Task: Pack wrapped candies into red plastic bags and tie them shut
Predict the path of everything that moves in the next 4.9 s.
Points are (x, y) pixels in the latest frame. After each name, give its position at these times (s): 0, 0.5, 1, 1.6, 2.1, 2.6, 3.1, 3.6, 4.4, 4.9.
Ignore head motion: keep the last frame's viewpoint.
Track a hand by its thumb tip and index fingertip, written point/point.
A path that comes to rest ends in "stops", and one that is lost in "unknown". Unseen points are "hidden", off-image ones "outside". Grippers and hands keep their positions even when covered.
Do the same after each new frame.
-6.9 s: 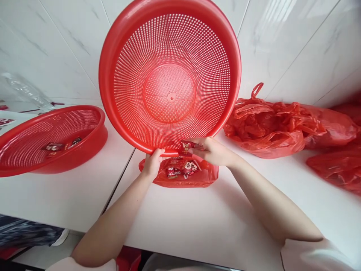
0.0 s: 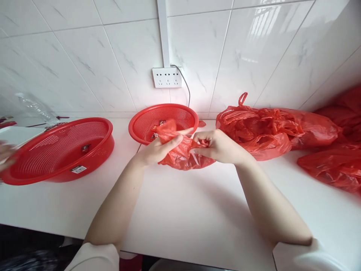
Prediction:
red plastic bag: (182, 151) (193, 156) (191, 163) (183, 158) (187, 155) (185, 158) (188, 152) (200, 157) (266, 164) (328, 171)
left hand: (185, 138)/(193, 141) (197, 146)/(192, 146) (195, 140)/(204, 151) (182, 133)/(192, 142) (190, 138)/(193, 147) (182, 137)/(190, 136) (177, 134)/(182, 129) (180, 147)/(171, 160) (177, 150)/(180, 146) (179, 155)/(181, 152)
right hand: (192, 151)/(200, 152) (204, 141)/(197, 135) (198, 143)/(183, 143) (201, 141)/(197, 143) (193, 133)/(185, 135) (187, 139)/(180, 141) (203, 137)/(199, 142) (227, 152)/(225, 157) unknown

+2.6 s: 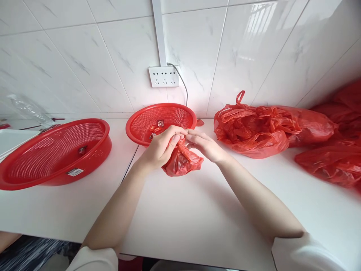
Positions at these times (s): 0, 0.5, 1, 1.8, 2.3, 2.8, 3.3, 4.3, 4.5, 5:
red plastic bag: (182, 159) (186, 153) (198, 157) (272, 164) (324, 168) stops
red plastic bag: hidden hidden hidden hidden hidden (269, 103) (193, 156) (196, 175) (202, 174) (205, 169)
left hand: (179, 137)/(187, 136) (175, 135)/(180, 129) (178, 147)/(169, 161) (175, 150)/(178, 146) (177, 156)/(179, 153) (180, 155)/(181, 152) (196, 146)/(194, 130) (179, 145)/(185, 140) (196, 163)/(197, 167) (191, 158)/(195, 165)
right hand: (185, 139)/(178, 141) (201, 137)/(197, 142) (225, 151)/(223, 157) unknown

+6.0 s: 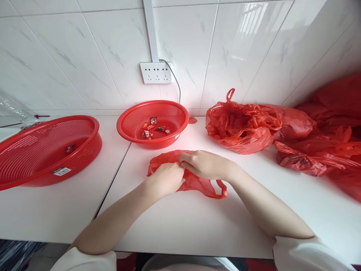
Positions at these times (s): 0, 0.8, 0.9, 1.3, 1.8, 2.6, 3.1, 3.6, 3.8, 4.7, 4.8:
red plastic colander basket: (152, 123) (152, 123) (152, 123) (152, 123) (152, 123) (153, 124) (161, 115) (176, 108) stops
red plastic bag: (189, 175) (185, 162) (183, 162) (183, 172) (181, 165) (183, 169) (189, 174) (194, 179) stops
small dark wrapped candy: hidden hidden hidden hidden hidden hidden hidden (182, 148) (182, 149) (201, 171) (201, 171)
dark red candy packet: hidden hidden hidden hidden hidden hidden (173, 136) (191, 135) stops
left hand: (182, 178)/(179, 178) (167, 159)/(161, 163) (167, 159)/(161, 164) (173, 166)/(178, 164) (158, 171)/(170, 154) (144, 141)/(154, 148) (157, 153)/(163, 150) (166, 159)/(170, 155) stops
right hand: (185, 165)/(186, 170) (207, 163)/(201, 157) (203, 161)/(200, 159) (189, 161)/(189, 167) (201, 169)/(199, 164) (190, 172)/(184, 169) (190, 165)/(184, 163) (184, 155)/(179, 142) (181, 160)/(177, 146) (189, 148)/(186, 149) (191, 143)/(187, 142)

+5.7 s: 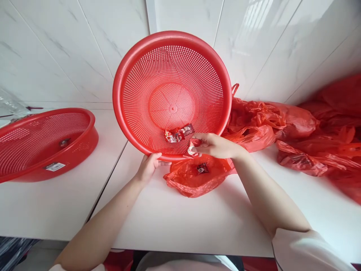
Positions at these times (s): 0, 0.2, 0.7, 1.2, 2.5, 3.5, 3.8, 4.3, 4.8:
red plastic colander basket: (172, 96) (171, 98) (189, 98) (192, 99) (184, 107) (184, 106) (185, 106) (184, 107) (178, 103)
red candy with round white label: (193, 150) (200, 172) (190, 176) stops
left hand: (163, 152)/(167, 150) (163, 152)/(168, 152) (168, 159)/(172, 156) (169, 158)/(172, 156) (166, 156)/(170, 153) (165, 155)/(169, 152) (165, 156)/(170, 152) (164, 155)/(169, 152) (164, 154)/(169, 149)
right hand: (194, 150)/(190, 149) (200, 170)/(200, 174) (187, 144)/(183, 126) (187, 148)/(184, 142) (185, 142)/(181, 128) (187, 152)/(182, 149) (185, 152)/(180, 151) (185, 154)/(180, 155) (193, 152)/(188, 155)

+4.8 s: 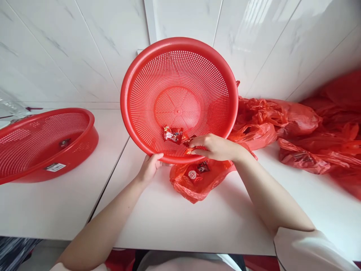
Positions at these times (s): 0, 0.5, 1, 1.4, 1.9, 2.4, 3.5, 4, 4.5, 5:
red plastic colander basket: (179, 101) (182, 104) (191, 108) (181, 100) (178, 100) (180, 100) (192, 102) (187, 99) (184, 101) (192, 104)
red candy with gold lettering: (190, 151) (203, 180) stops
orange-red wrapped candy: hidden hidden (186, 149) (189, 144) (197, 147) (197, 146) (196, 182) stops
dark red candy packet: hidden (189, 145) (189, 143) (189, 141) (189, 140) (189, 140) (192, 144) (195, 146) (209, 163) (214, 167)
left hand: (165, 153)/(170, 148) (166, 155)/(171, 152) (169, 158)/(175, 157) (166, 154)/(171, 152) (165, 153)/(169, 152) (164, 153)/(170, 152) (167, 156)/(174, 152) (165, 154)/(171, 151) (165, 154)/(169, 152) (170, 158)/(176, 155)
right hand: (194, 151)/(189, 154) (195, 143)/(190, 144) (188, 151)/(187, 153) (193, 149)/(199, 152) (201, 151)/(211, 150) (197, 150)/(210, 150) (194, 147)/(187, 143) (198, 148)/(190, 147) (208, 163)/(202, 165) (189, 144)/(191, 146)

